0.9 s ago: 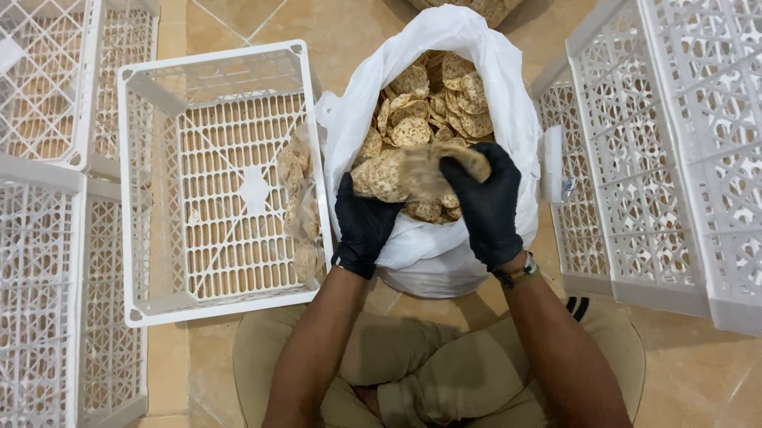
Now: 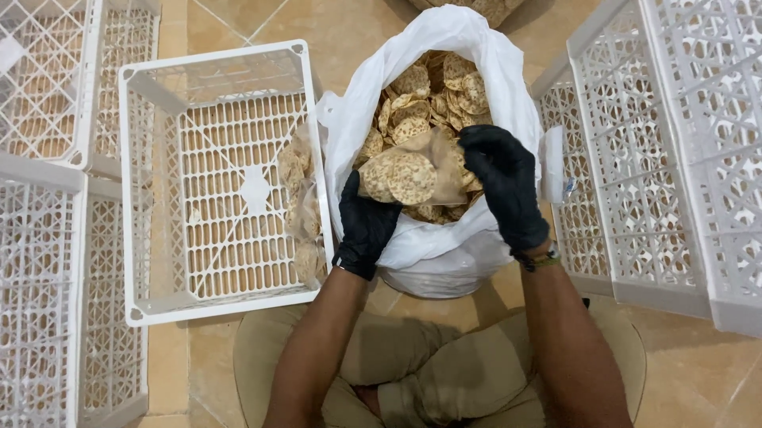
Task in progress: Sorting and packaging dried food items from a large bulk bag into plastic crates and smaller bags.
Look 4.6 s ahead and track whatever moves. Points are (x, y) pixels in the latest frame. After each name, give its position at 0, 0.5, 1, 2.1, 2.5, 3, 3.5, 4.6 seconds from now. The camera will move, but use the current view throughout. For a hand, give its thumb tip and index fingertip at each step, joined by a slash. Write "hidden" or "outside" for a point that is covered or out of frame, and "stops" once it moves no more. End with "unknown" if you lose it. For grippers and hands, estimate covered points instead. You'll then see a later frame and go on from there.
left hand: (357, 164)/(377, 158) (345, 167)/(374, 161) (350, 174)/(376, 166) (367, 163)/(383, 155) (374, 167)/(393, 164) (368, 165)/(388, 159) (362, 166)/(381, 161) (371, 170)/(384, 166)
right hand: (463, 152)/(469, 140) (447, 156)/(468, 132) (457, 178)/(440, 168) (429, 194)/(422, 176) (462, 157)/(446, 151) (425, 185)/(416, 177) (425, 189)/(447, 167) (447, 161)/(442, 152)

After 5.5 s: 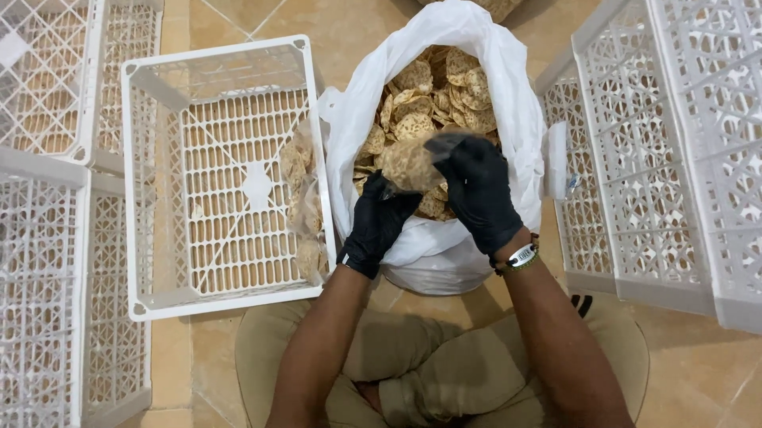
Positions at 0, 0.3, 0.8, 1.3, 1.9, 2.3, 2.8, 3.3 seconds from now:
small clear plastic bag of round chips: (412, 164) (424, 169) (439, 181) (432, 169) (421, 182) (438, 177) (423, 180) (434, 179)
left hand: (387, 171)/(391, 166) (391, 175)/(376, 164) (416, 156)/(419, 128) (401, 149)/(400, 138) (395, 156)/(385, 146) (429, 162)/(425, 150) (401, 153)/(399, 147) (426, 159)/(424, 150)
right hand: (430, 155)/(427, 145) (448, 150)/(443, 145) (449, 153)/(436, 160) (473, 140)/(461, 143) (420, 161)/(429, 167) (460, 138)/(459, 135) (441, 146)/(444, 147) (457, 138)/(457, 144)

